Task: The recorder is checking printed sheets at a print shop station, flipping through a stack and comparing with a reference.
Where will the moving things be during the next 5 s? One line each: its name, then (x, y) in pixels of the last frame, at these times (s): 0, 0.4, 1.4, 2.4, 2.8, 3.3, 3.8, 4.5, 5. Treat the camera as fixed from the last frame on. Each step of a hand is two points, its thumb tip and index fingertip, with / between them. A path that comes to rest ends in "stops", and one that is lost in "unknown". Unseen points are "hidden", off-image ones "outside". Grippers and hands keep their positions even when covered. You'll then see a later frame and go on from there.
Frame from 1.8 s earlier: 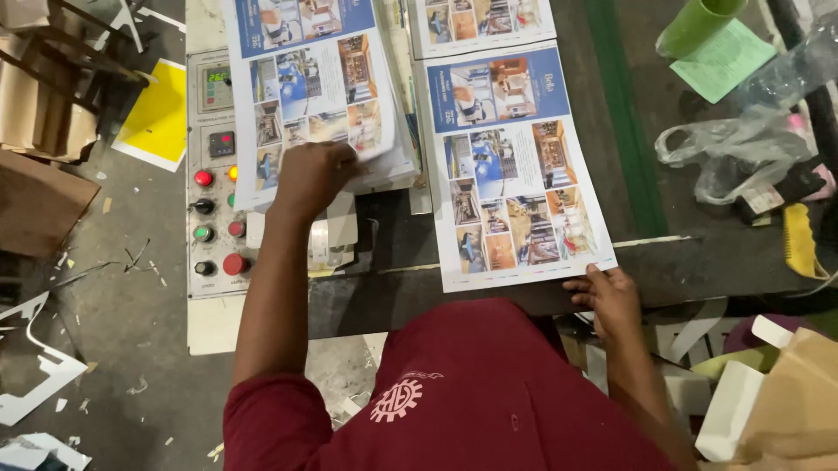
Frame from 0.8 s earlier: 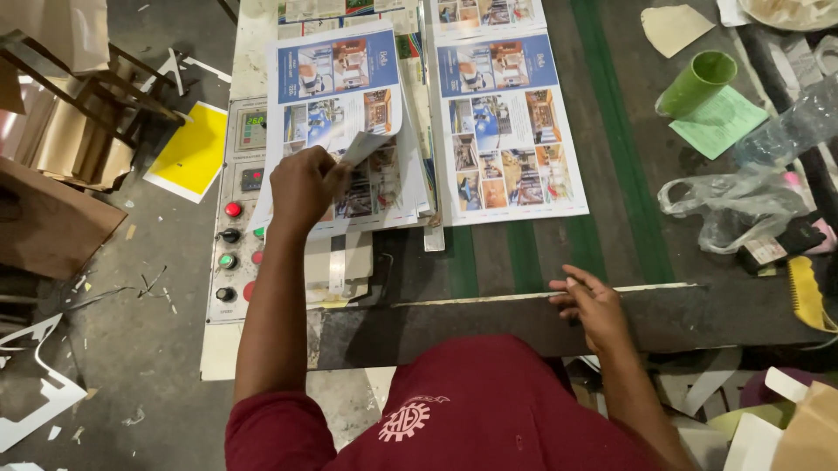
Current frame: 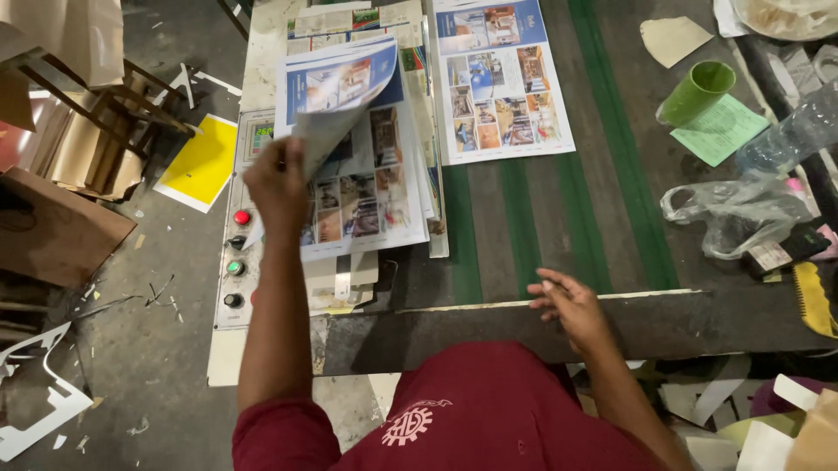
printed brochure sheet: (364, 164) (407, 166) (553, 174) (496, 20) outside stops
printed brochure sheet: (338, 102) (395, 185) (235, 165) (284, 154) (295, 151) (439, 126) (518, 152) outside outside
printed brochure sheet: hidden hidden (395, 156) (395, 156) (395, 156) (395, 156) (354, 135) (398, 156) (467, 178)
left hand: (297, 140)/(296, 146) (466, 248)/(454, 250) (128, 245)/(137, 247) (339, 208)/(341, 193) (346, 177)/(349, 161) (477, 204)/(476, 185) (399, 230)/(385, 206) (443, 225)/(445, 215) (414, 220)/(417, 209)
right hand: (546, 284)/(539, 272) (473, 258)/(458, 254) (624, 271)/(620, 268) (545, 132)/(542, 130) (532, 111)/(533, 113) (521, 184)/(516, 171) (600, 223)/(596, 213) (519, 222)/(517, 207) (542, 227)/(538, 219)

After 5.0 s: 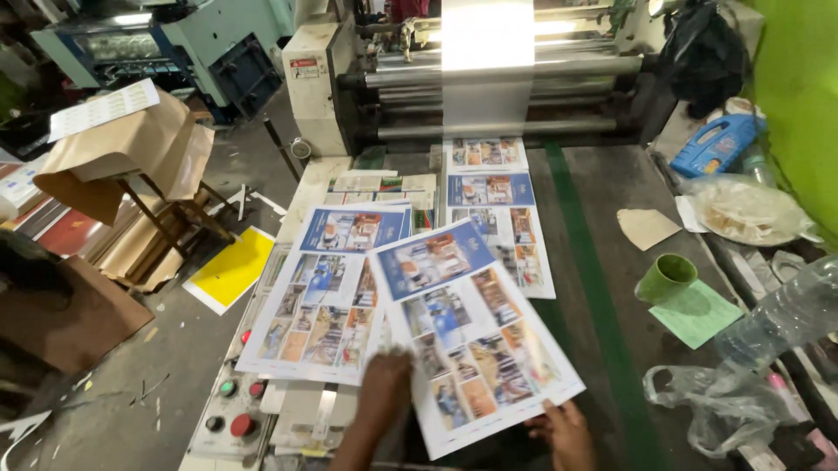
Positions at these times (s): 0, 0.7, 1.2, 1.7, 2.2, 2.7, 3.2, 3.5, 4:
printed brochure sheet: (471, 334) (526, 332) (509, 278) (500, 198) (500, 198) (500, 198) (500, 198) (500, 198) hidden
printed brochure sheet: (327, 288) (336, 259) (337, 250) (248, 298) (341, 298) (484, 331) (487, 312) (503, 285) (500, 237)
printed brochure sheet: hidden hidden hidden hidden hidden (264, 282) (310, 264) (318, 268) (347, 269)
left hand: (410, 375)/(415, 364) (403, 375)/(395, 334) (355, 365)/(358, 352) (393, 375)/(384, 376) (433, 376)/(438, 370) (404, 370)/(404, 350) (340, 348)/(348, 328) (318, 352)/(329, 325) (341, 357)/(350, 328)
right hand: (543, 400)/(539, 390) (576, 435)/(573, 425) (546, 354)/(545, 348) (500, 402)/(497, 391) (499, 442)/(504, 412) (587, 470)/(591, 440) (572, 424)/(579, 414) (580, 374)/(581, 369) (532, 300)/(532, 299)

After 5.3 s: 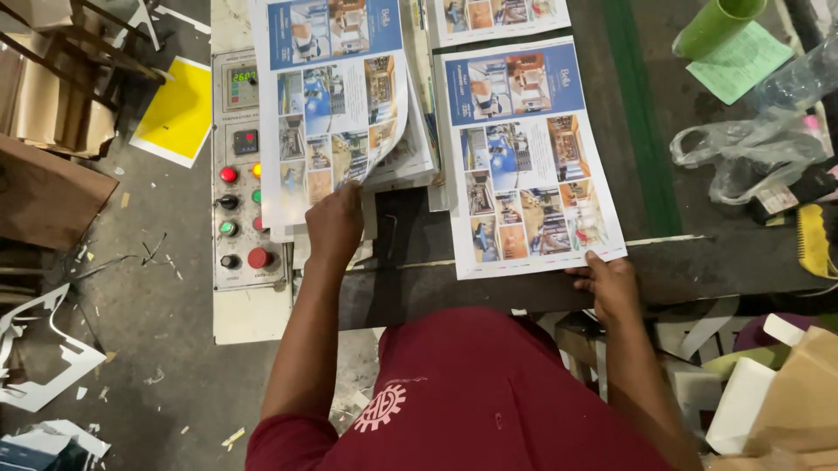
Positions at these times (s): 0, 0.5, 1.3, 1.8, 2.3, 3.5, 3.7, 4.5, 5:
printed brochure sheet: (524, 157) (507, 30) (507, 30) (507, 30) (507, 30) hidden hidden hidden hidden
printed brochure sheet: (334, 105) (332, 114) (492, 161) (547, 183) (533, 167) (502, 42) (502, 42) (502, 42) hidden
printed brochure sheet: hidden hidden (319, 84) (340, 85) (331, 74) (491, 159) (545, 180) (541, 180) (530, 136)
printed brochure sheet: hidden hidden hidden hidden hidden (333, 87) (333, 87) (362, 116) (364, 113)
left hand: (355, 195)/(358, 188) (369, 203)/(369, 189) (383, 198)/(354, 159) (361, 193)/(354, 157) (327, 145)/(332, 140) (394, 192)/(387, 175) (376, 191)/(362, 167) (387, 197)/(389, 189) (386, 200)/(386, 187)
right hand: (589, 254)/(584, 246) (576, 214)/(581, 203) (596, 236)/(593, 229) (639, 275)/(637, 265) (610, 263)/(609, 253) (569, 243)/(565, 233) (613, 264)/(612, 253) (593, 282)/(590, 276) (576, 239)/(578, 228)

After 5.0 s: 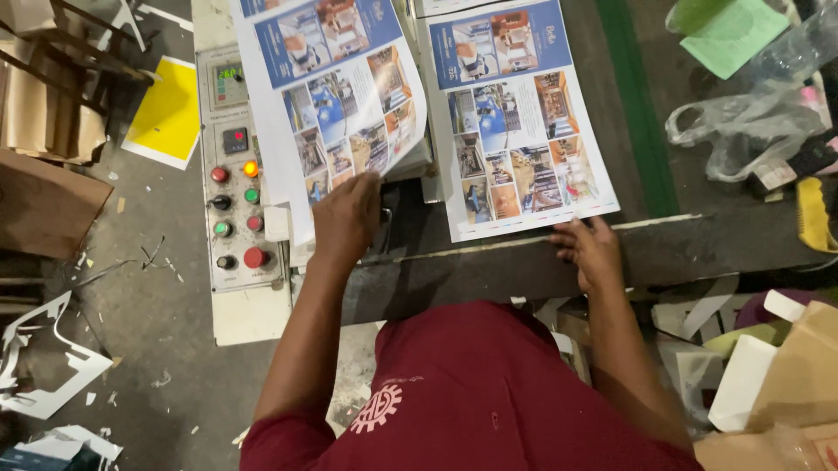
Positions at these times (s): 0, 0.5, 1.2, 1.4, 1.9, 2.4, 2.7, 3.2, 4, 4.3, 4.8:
printed brochure sheet: (521, 118) (491, 31) (491, 31) (491, 31) (491, 31) hidden hidden hidden hidden hidden hidden
printed brochure sheet: (340, 98) (413, 136) (535, 164) (539, 161) (530, 160) (513, 121) (485, 67) (485, 67) (485, 67) (485, 67) hidden
printed brochure sheet: hidden (285, 86) (332, 73) (318, 71) (340, 109) (331, 102) (383, 144) (475, 153) (544, 172) (533, 168) (509, 121)
printed brochure sheet: hidden hidden hidden hidden hidden hidden (276, 94) (276, 94) (306, 86) (317, 110) (299, 101)
left hand: (376, 188)/(376, 176) (483, 245)/(481, 229) (358, 175)/(350, 156) (334, 140)/(337, 137) (363, 191)/(364, 187) (365, 189)/(364, 181) (450, 235)/(450, 222) (380, 184)/(377, 178) (305, 127)/(304, 130) (344, 170)/(343, 175) (341, 185)/(348, 172)
right hand: (574, 222)/(576, 211) (507, 224)/(499, 217) (616, 259)/(611, 253) (618, 262)/(613, 253) (598, 265)/(593, 257) (588, 223)/(590, 213) (523, 237)/(523, 221) (572, 231)/(568, 220) (618, 270)/(615, 258) (600, 267)/(598, 257) (581, 218)/(577, 206)

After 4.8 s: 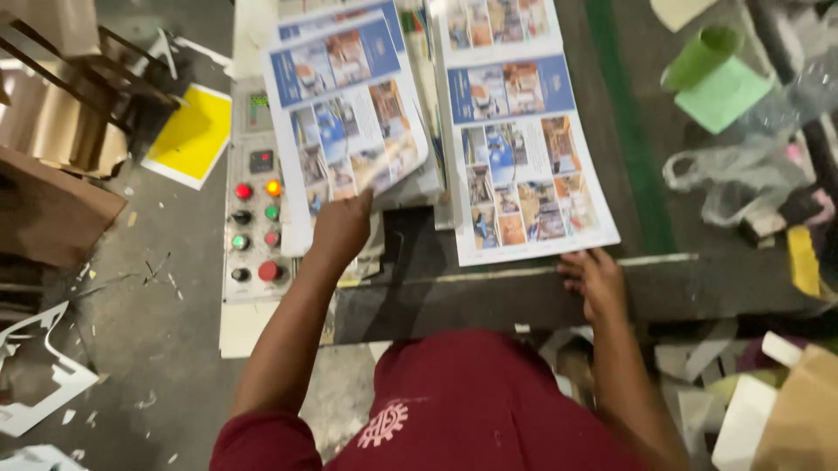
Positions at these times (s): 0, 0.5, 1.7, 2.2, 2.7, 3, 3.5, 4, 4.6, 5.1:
printed brochure sheet: (524, 157) (490, 20) (490, 20) (490, 20) (490, 20) (490, 20) hidden hidden hidden hidden
printed brochure sheet: hidden (363, 177) (535, 206) (532, 168) (506, 67) (506, 67) (506, 67) (506, 67) (506, 67) hidden
printed brochure sheet: (351, 124) (287, 120) (314, 114) (360, 115) (386, 135) (436, 171) (527, 201) (551, 213) (536, 175) (510, 71)
printed brochure sheet: hidden hidden hidden hidden (332, 105) (332, 105) (332, 105) (369, 104) (375, 112) (404, 127)
left hand: (359, 208)/(367, 196) (289, 148)/(287, 147) (355, 204)/(355, 203) (371, 208)/(371, 210) (405, 237)/(405, 222) (470, 276)/(467, 264) (389, 212)/(367, 177) (355, 178)/(353, 182) (351, 175)/(347, 183) (406, 209)/(391, 209)
right hand: (582, 253)/(578, 242) (541, 256)/(538, 243) (616, 291)/(619, 276) (581, 264)/(583, 253) (538, 256)/(539, 242) (507, 248)/(500, 245) (602, 285)/(601, 278) (610, 310)/(607, 301) (581, 265)/(577, 259) (509, 259)/(505, 244)

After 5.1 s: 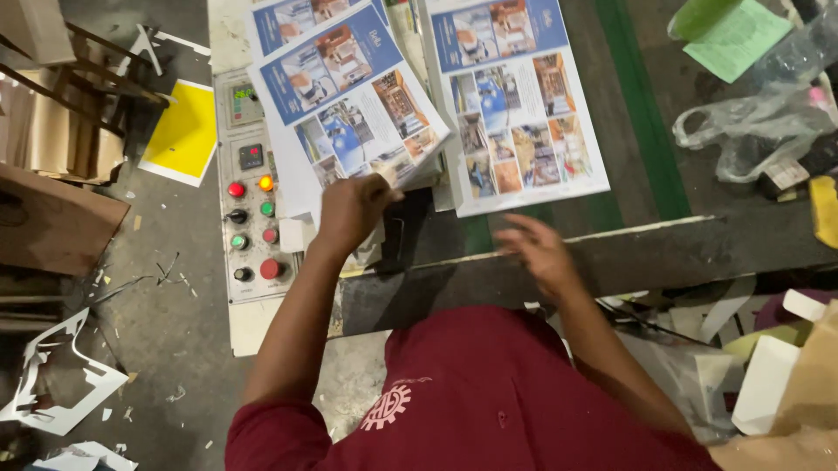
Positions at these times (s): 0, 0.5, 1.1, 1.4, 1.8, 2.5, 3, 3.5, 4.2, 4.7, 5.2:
printed brochure sheet: hidden (419, 158) (542, 146) (545, 158) (523, 138) outside outside outside outside hidden hidden
printed brochure sheet: (347, 111) (338, 102) (336, 90) (350, 104) (342, 114) (411, 130) (510, 145) (549, 162) (536, 141) (530, 76) (530, 76)
printed brochure sheet: hidden hidden hidden hidden hidden (296, 78) (296, 78) (318, 54) (364, 97) (391, 118) (466, 154)
left hand: (397, 190)/(381, 192) (305, 162)/(299, 157) (358, 197)/(367, 182) (377, 201)/(380, 187) (375, 203)/(376, 191) (469, 249)/(472, 231) (383, 185)/(364, 153) (331, 129)/(332, 134) (383, 192)/(382, 190) (434, 223)/(432, 210) (415, 201)/(414, 195)
right hand: (510, 233)/(506, 217) (474, 209)/(466, 205) (612, 257)/(610, 249) (604, 269)/(599, 261) (580, 245)/(577, 238) (499, 232)/(492, 220) (599, 240)/(595, 231) (625, 265)/(622, 254) (599, 247)/(596, 237) (563, 238)/(559, 226) (564, 233)/(556, 225)

